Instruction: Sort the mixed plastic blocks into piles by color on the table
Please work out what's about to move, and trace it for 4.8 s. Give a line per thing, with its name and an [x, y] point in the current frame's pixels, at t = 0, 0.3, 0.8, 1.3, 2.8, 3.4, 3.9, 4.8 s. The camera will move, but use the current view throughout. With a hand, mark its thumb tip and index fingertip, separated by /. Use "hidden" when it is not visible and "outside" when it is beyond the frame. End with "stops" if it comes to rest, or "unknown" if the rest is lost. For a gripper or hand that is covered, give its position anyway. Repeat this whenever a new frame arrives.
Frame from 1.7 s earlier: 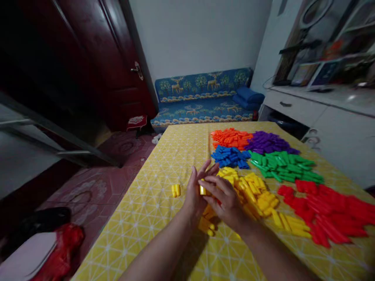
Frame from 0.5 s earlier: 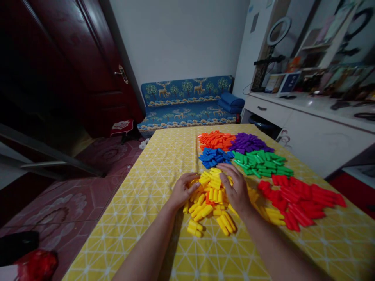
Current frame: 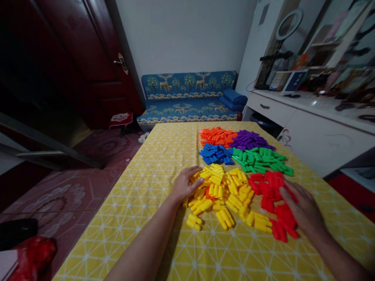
yellow plastic blocks: [220, 194] [210, 198] [192, 220] [198, 225] [198, 225] [194, 229] [195, 233] [201, 215]
red plastic blocks: [255, 201] [240, 201] [200, 194] [205, 195] [197, 205] [194, 201] [186, 207] [183, 209]
green plastic blocks: [261, 161] [261, 161] [261, 161] [253, 160] [201, 183] [201, 173] [181, 166] [190, 163]
left hand: [203, 179]/[203, 170] [201, 178]/[201, 167] [177, 164]/[185, 161] [182, 163]/[189, 161] [166, 162]/[175, 158] [177, 162]/[181, 159] [162, 160]/[171, 157] [167, 160]/[172, 156]

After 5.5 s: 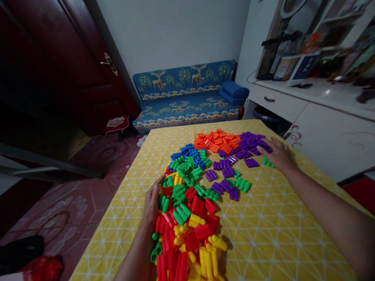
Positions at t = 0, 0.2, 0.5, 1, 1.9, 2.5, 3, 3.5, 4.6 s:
purple plastic blocks: [243, 152] [243, 152] [239, 159] [234, 171] [235, 172] [227, 183] [227, 191] stops
left hand: [158, 182]/[165, 175] [158, 183]/[165, 175] [158, 183]/[165, 176] [157, 183]/[164, 176] [215, 157]/[213, 144] [217, 164]/[217, 151] [203, 170]/[208, 162] unknown
right hand: [257, 146]/[259, 141] [246, 163]/[243, 160] [244, 148]/[244, 143] [242, 149]/[239, 145] [260, 150]/[263, 147] [216, 161]/[217, 146] [217, 164]/[211, 150] [215, 153]/[211, 144] [217, 145]/[213, 136]

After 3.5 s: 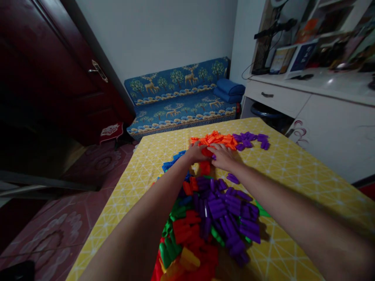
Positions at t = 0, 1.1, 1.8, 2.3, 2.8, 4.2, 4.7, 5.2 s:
orange plastic blocks: [212, 144] [211, 153] [210, 166] [209, 169] [214, 172] [209, 179] [204, 186] hidden
right hand: [212, 161]/[207, 150] [214, 151]/[209, 141] [206, 139]/[210, 135] [204, 148]/[204, 150] unknown

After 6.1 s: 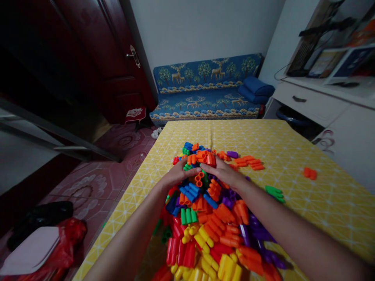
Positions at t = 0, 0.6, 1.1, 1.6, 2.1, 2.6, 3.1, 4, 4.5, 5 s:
heap of mixed-color blocks: [208, 211] [212, 209] [212, 211] [213, 214] [202, 204] [202, 209] [200, 210] [187, 199] [185, 206] [185, 203]
left hand: [202, 170]/[198, 158] [181, 173]/[177, 163] [181, 175]/[181, 169] [164, 218]/[161, 191] [188, 195]/[183, 165] [163, 208]/[171, 183] [179, 273]/[171, 219] [157, 165]/[160, 159] [162, 179]/[162, 165] outside/[219, 254]
right hand: [200, 165]/[199, 156] [232, 158]/[232, 153] unknown

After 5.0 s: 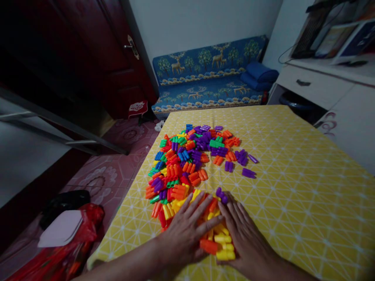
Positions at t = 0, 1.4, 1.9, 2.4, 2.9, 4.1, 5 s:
heap of mixed-color blocks: [190, 180] [194, 166] [185, 173] [186, 176] [186, 179] [180, 170] [180, 183]
left hand: [207, 250]/[220, 214] [214, 134]/[210, 127] [194, 144]/[196, 134] [178, 153]/[181, 143] [185, 161]/[186, 154] [179, 162]/[181, 153] [151, 156]/[152, 153]
right hand: [217, 248]/[221, 203] [219, 134]/[220, 130] [194, 139]/[195, 135] [166, 163]/[176, 149] [229, 162]/[228, 155] [201, 126]/[203, 125] [203, 163]/[209, 150]

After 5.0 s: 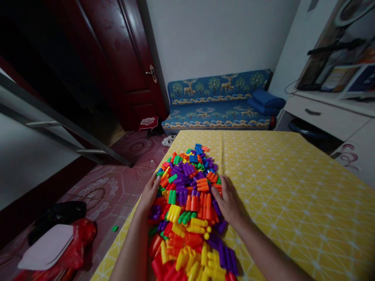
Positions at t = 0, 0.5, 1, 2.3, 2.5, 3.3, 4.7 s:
heap of mixed-color blocks: [187, 211] [188, 211] [187, 203] [208, 199] [206, 201] [208, 204] [210, 207]
left hand: [159, 176]/[160, 172] [154, 172]/[156, 170] [166, 168]/[167, 163] [196, 148]/[194, 148] [178, 148]/[175, 146] unknown
right hand: [214, 189]/[220, 175] [222, 181]/[220, 172] [207, 181]/[214, 166] [238, 171]/[231, 170] [238, 171]/[230, 171] [236, 170]/[230, 169] [239, 171]/[231, 172]

